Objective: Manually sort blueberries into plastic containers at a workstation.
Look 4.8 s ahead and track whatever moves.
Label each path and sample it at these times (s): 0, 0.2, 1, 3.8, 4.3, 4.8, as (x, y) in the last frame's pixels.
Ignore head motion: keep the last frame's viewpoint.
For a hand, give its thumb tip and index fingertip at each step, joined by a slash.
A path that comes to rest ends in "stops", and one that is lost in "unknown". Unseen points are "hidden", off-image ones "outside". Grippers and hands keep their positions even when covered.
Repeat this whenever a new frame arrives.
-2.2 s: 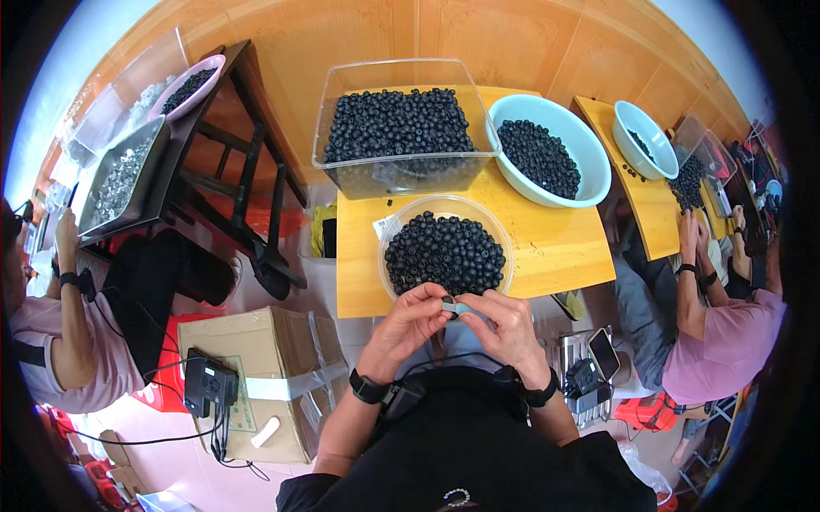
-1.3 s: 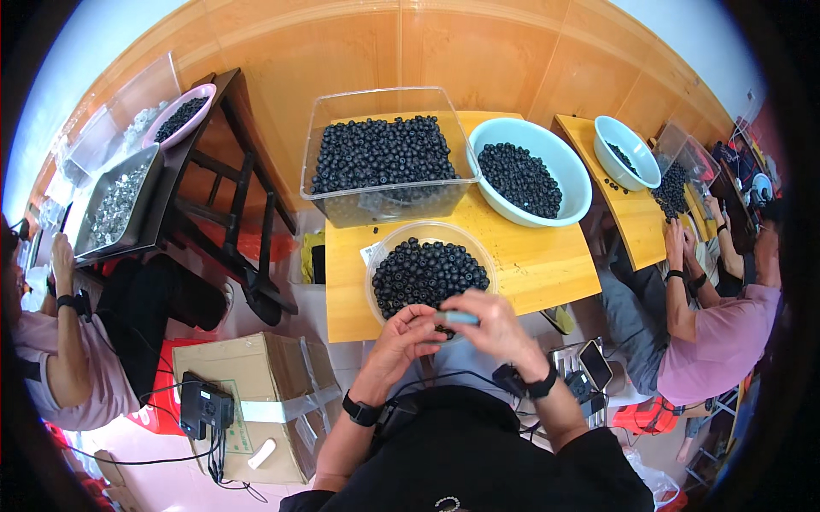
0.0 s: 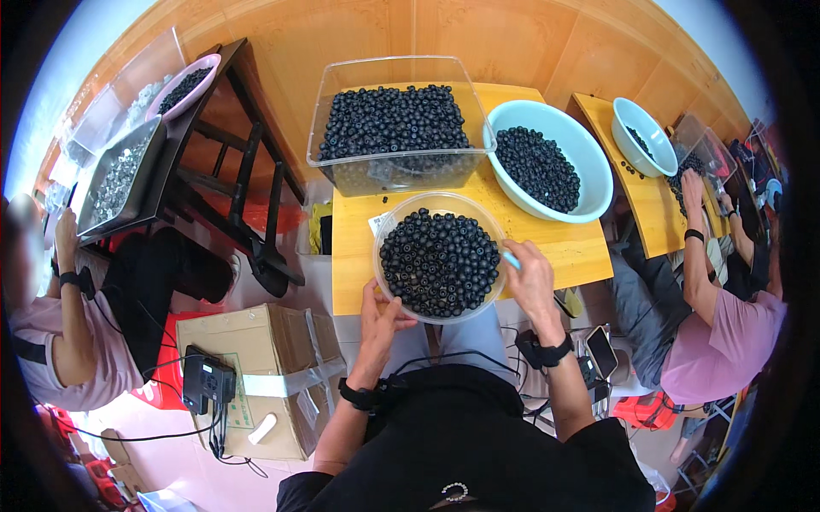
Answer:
light blue craft knife: (510, 259) (485, 253) (693, 298) hidden hidden hidden
left hand: (398, 298)/(383, 277) (399, 299)/(384, 277) (323, 289)/(273, 243) (132, 469)/(115, 338) (153, 488)/(98, 322) (205, 440)/(141, 229)
right hand: (512, 257)/(513, 244) (487, 256)/(492, 247) (726, 309)/(713, 188) unknown

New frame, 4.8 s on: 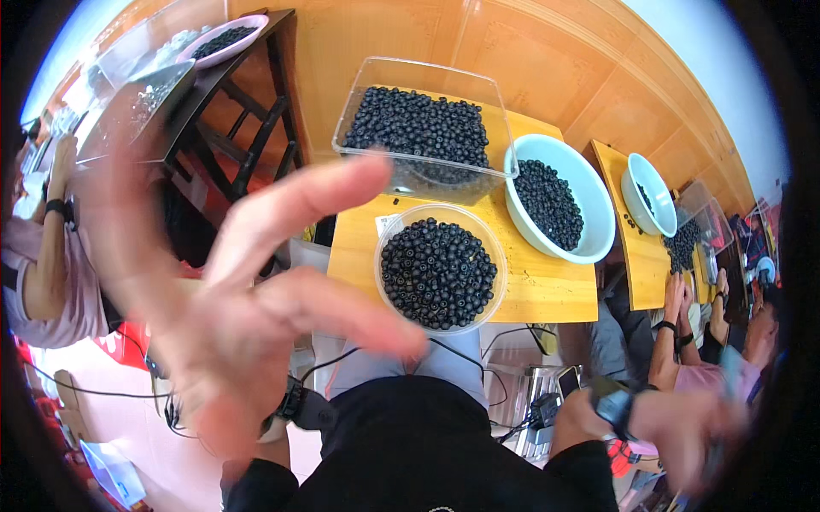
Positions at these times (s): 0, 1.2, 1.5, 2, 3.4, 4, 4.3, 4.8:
light blue craft knife: hidden (471, 311) (451, 317) (446, 315) (458, 318) (592, 228) (513, 284) (485, 304)
small dark berry: hidden (432, 296) (434, 302) (433, 307) (433, 333) hidden hidden hidden
left hand: (207, 445)/(153, 167) (423, 293)/(429, 284) (423, 301)/(430, 291) (423, 303)/(428, 298) (427, 331)/(427, 318) (391, 293)/(393, 288) (408, 297)/(409, 286) (411, 300)/(418, 288)

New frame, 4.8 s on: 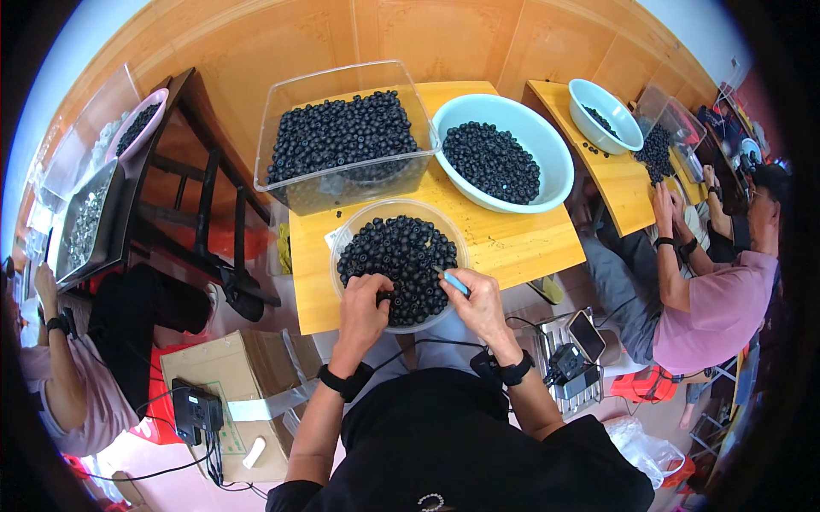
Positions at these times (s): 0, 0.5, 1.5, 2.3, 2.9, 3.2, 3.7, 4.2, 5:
light blue craft knife: (456, 283) (438, 296) (413, 305) (411, 311) (438, 299) (425, 315) (488, 228) (463, 280) (416, 308)
small dark berry: hidden (394, 293) (400, 305) (400, 306) (406, 315) hidden hidden hidden hidden
left hand: (385, 300)/(386, 287) (388, 299)/(387, 283) (388, 310)/(393, 299) (387, 307)/(392, 296) (395, 317)/(396, 304) (400, 317)/(399, 300) (370, 301)/(371, 294) (401, 303)/(399, 294) (390, 300)/(394, 288)
right hand: (444, 285)/(446, 276) (428, 297)/(427, 284) (418, 309)/(417, 297) (419, 319)/(416, 302) (430, 304)/(429, 290) (416, 320)/(411, 304) (474, 229)/(475, 212) (452, 285)/(452, 276) (421, 315)/(418, 300)

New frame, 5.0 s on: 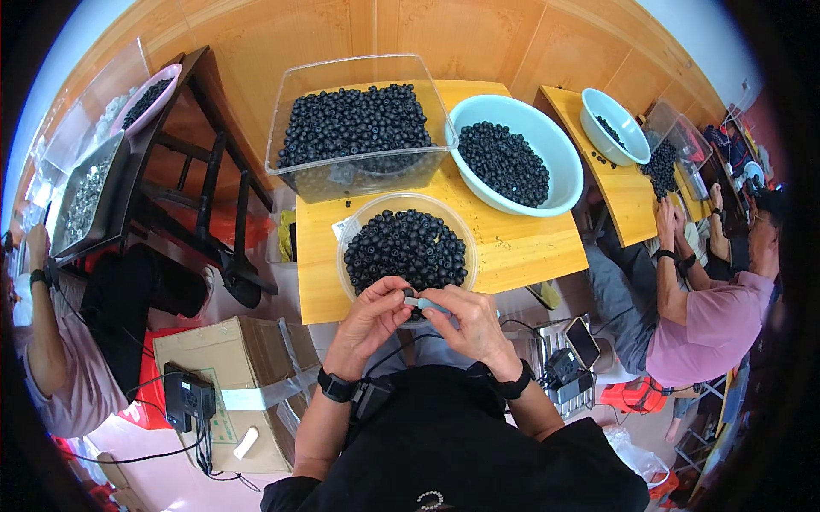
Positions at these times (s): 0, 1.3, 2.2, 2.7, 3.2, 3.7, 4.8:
light blue craft knife: (424, 303) (435, 305) (431, 316) (426, 313) (444, 311) (508, 197) (474, 280)
small dark berry: (409, 293) (415, 309) (410, 304) (410, 304) (416, 315) hidden hidden
left hand: (398, 294)/(402, 281) (406, 310)/(404, 297) (400, 308)/(401, 296) (398, 308)/(400, 297) (407, 317)/(406, 299) (380, 295)/(379, 283) (423, 296)/(421, 281)
right hand: (429, 311)/(427, 296) (420, 317)/(420, 298) (429, 322)/(430, 310) (427, 322)/(429, 309) (430, 318)/(428, 300) (498, 207)/(504, 191) (462, 283)/(464, 273)

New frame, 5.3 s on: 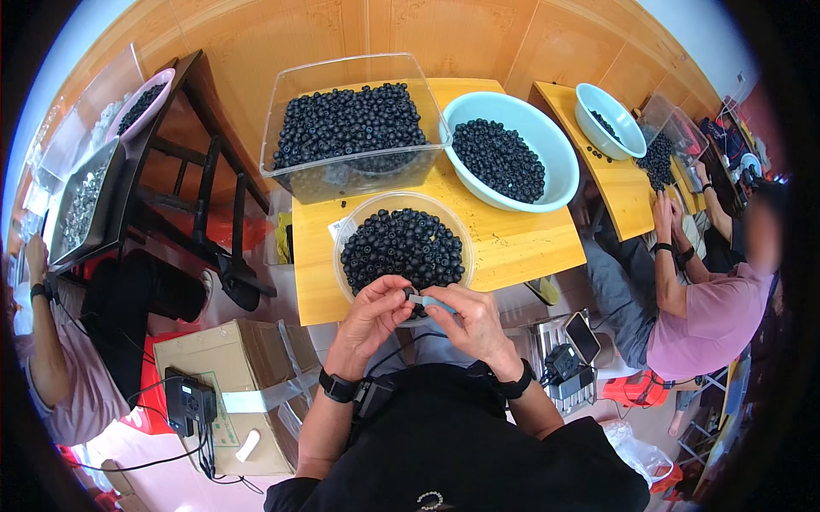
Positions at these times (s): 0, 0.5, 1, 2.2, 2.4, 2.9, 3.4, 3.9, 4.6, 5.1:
light blue craft knife: (430, 302) (425, 305) (424, 307) (436, 308) (444, 301) (518, 196) (476, 256) (447, 257) (422, 278) (440, 283)
small dark berry: (410, 292) (409, 296) (410, 300) (412, 323) (421, 312) hidden hidden hidden hidden hidden
left hand: (398, 294)/(403, 281) (398, 297)/(403, 285) (396, 301)/(400, 290) (406, 321)/(402, 309) (408, 314)/(406, 301) (327, 351)/(326, 338) (346, 380)/(319, 339) (370, 319)/(367, 280) (397, 282)/(401, 278) (394, 288)/(400, 278)
right hand: (431, 307)/(431, 292) (427, 312)/(426, 296) (427, 312)/(425, 296) (416, 325)/(415, 316) (426, 320)/(427, 308) (499, 203)/(507, 182) (463, 262)/(463, 254) (442, 262)/(442, 254) (418, 287)/(420, 274) (434, 292)/(434, 280)

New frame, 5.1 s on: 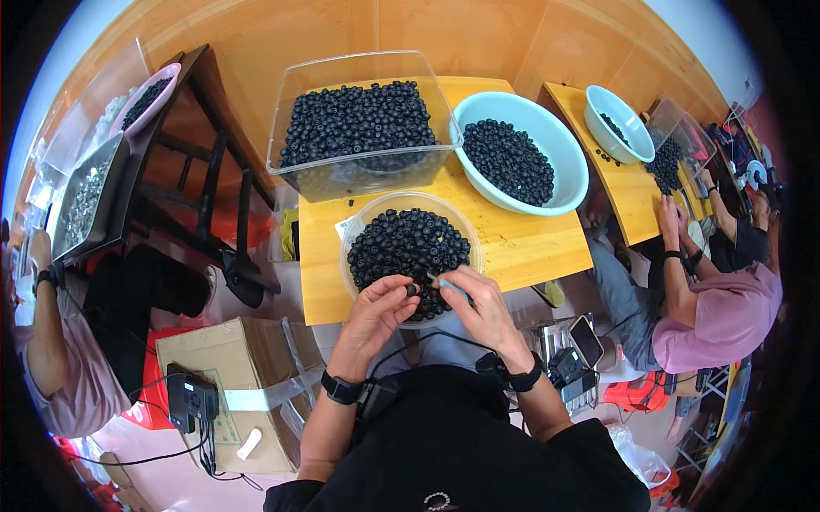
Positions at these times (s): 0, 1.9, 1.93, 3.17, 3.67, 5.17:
light blue craft knife: (447, 285) (435, 301) (436, 300) (461, 253) (429, 268) (425, 302)
small dark berry: (411, 291) (410, 319) (411, 318) hidden hidden hidden
left hand: (400, 290)/(406, 280) (407, 317)/(404, 301) (406, 319)/(403, 303) unknown
right hand: (440, 295)/(441, 283) (416, 318)/(410, 308) (416, 317)/(409, 310) (448, 262)/(448, 255) (429, 279)/(432, 267) (432, 310)/(429, 293)

